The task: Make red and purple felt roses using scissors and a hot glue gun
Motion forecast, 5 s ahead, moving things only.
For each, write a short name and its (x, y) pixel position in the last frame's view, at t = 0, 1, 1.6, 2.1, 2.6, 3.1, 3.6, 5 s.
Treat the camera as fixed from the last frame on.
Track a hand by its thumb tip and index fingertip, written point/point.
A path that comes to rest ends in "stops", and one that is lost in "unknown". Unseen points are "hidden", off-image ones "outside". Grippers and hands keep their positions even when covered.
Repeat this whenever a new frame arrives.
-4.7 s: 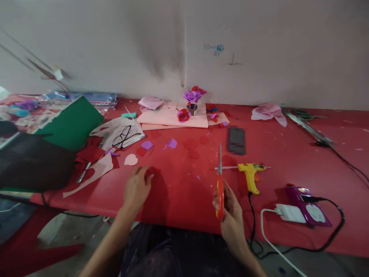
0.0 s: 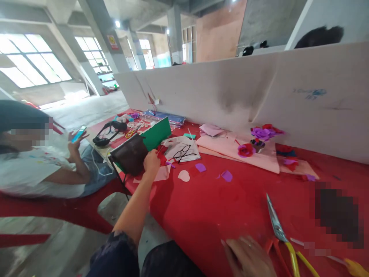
thin wooden stick: hidden (236, 177) (227, 168) (234, 176) (227, 169) (230, 176) (231, 171) (233, 177)
left hand: (154, 157)/(156, 153) (244, 177)/(241, 178) (242, 176)/(240, 175) (252, 187)/(249, 184) (246, 182)/(242, 179) stops
right hand: (227, 243)/(227, 251) (262, 194)/(259, 196) (279, 195)/(281, 195) (266, 193)/(264, 193) (267, 195)/(266, 194) (267, 194)/(265, 193) (271, 194)/(269, 196) (270, 195)/(269, 196)

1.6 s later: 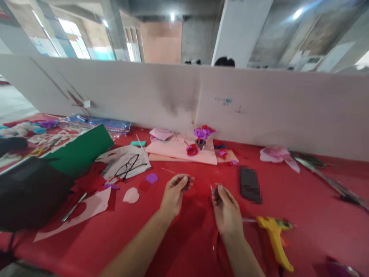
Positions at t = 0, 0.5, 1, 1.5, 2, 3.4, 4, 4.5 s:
red and yellow scissors: (217, 242) (217, 242) (217, 242) (217, 242) (217, 242) (217, 242) (217, 242) (224, 230)
thin wooden stick: (176, 174) (183, 180) (176, 174) (179, 181) (179, 175) (182, 181) stops
left hand: (189, 178)/(188, 177) (198, 187)/(196, 184) (193, 183)/(190, 181) (193, 181)/(190, 181) (194, 182)/(191, 181) (193, 182)/(191, 180) (193, 185)/(190, 182) (182, 180)/(177, 179)
right hand: (218, 187)/(219, 186) (209, 189)/(208, 188) (210, 190)/(210, 189) (210, 189)/(209, 188) (212, 189)/(212, 190) (212, 190)/(212, 189) (214, 187)/(213, 189) (231, 253)/(228, 231)

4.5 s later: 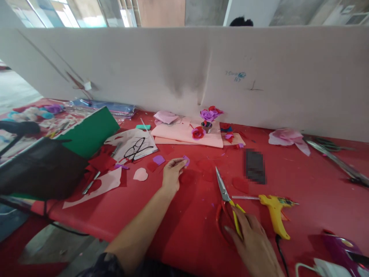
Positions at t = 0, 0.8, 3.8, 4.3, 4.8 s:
red and yellow scissors: (228, 205) (207, 205) (204, 192) (217, 218) (219, 221)
thin wooden stick: (187, 160) (189, 155) (195, 159) (199, 157) (211, 163)
left hand: (188, 161)/(183, 161) (182, 158)/(178, 157) (184, 158)/(182, 162) (192, 164)/(195, 166) (198, 154)/(200, 155)
right hand: (232, 223)/(231, 206) (210, 210)/(204, 205) (202, 190)/(200, 184) (223, 232)/(215, 209) (225, 237)/(212, 214)

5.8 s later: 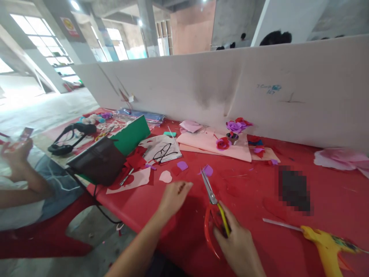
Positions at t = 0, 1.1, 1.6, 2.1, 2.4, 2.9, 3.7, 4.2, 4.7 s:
red and yellow scissors: (214, 208) (206, 172) (202, 152) (210, 153) (212, 153) hidden hidden hidden hidden
left hand: (190, 184)/(192, 192) (190, 145)/(190, 148) (191, 140)/(191, 142) (198, 146)/(198, 147) (201, 147)/(199, 148) (201, 146)/(201, 148) (200, 147)/(201, 149) (200, 151)/(204, 150) (199, 165)/(203, 163)
right hand: (218, 223)/(218, 202) (207, 178)/(208, 170) (202, 154)/(203, 153) (209, 158)/(207, 158) (206, 159)/(205, 156) (209, 153)/(206, 152) (202, 154)/(208, 151) (212, 155)/(213, 152) (226, 183)/(226, 194)

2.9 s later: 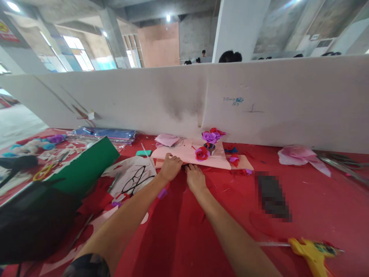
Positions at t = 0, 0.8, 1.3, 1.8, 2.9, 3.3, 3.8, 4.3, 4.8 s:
left hand: (180, 165)/(180, 166) (179, 165)/(180, 167) (179, 170)/(184, 168) (180, 189)/(184, 185) (200, 210)/(200, 200) (192, 202)/(195, 196) (201, 203)/(204, 201) (208, 207)/(212, 207) (195, 196)/(200, 190)
right hand: (189, 171)/(186, 170) (182, 174)/(188, 168) (193, 174)/(193, 169) (211, 209)/(214, 222) (236, 215)/(233, 219) (231, 196)/(226, 193) (233, 198)/(227, 193) (220, 210)/(215, 209) (242, 201)/(241, 200)

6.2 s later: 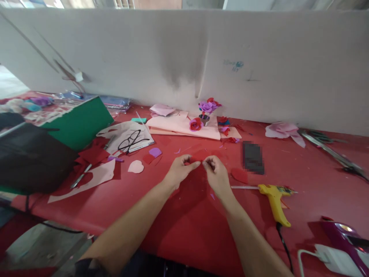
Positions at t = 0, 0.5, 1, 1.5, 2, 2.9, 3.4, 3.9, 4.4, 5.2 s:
yellow hot glue gun: (275, 198) (275, 198) (275, 198) (275, 198) (275, 198) (275, 198) (275, 198) (273, 194) (284, 194) (223, 199)
thin wooden stick: (183, 157) (185, 157) (187, 157) (180, 150) hidden hidden hidden hidden hidden (193, 164)
red felt petal: (198, 159) (197, 162) (191, 163) (188, 160) (199, 163) (197, 163) (196, 162) (196, 162) (196, 164) (195, 180)
left hand: (200, 162)/(198, 162) (199, 169)/(193, 172) (192, 167)/(190, 170) (182, 154)/(182, 146) (203, 167)/(199, 170) (197, 162)/(193, 163) (197, 162)/(193, 163) (197, 165)/(192, 162) (197, 166)/(195, 164) (192, 179)/(193, 179)
right hand: (205, 162)/(205, 164) (200, 163)/(203, 161) (211, 156)/(209, 158) (210, 169)/(210, 169) (204, 168)/(204, 162) (214, 168)/(210, 164) (220, 160)/(216, 157) (272, 205)/(280, 197) (278, 200)/(292, 197) (218, 203)/(218, 217)

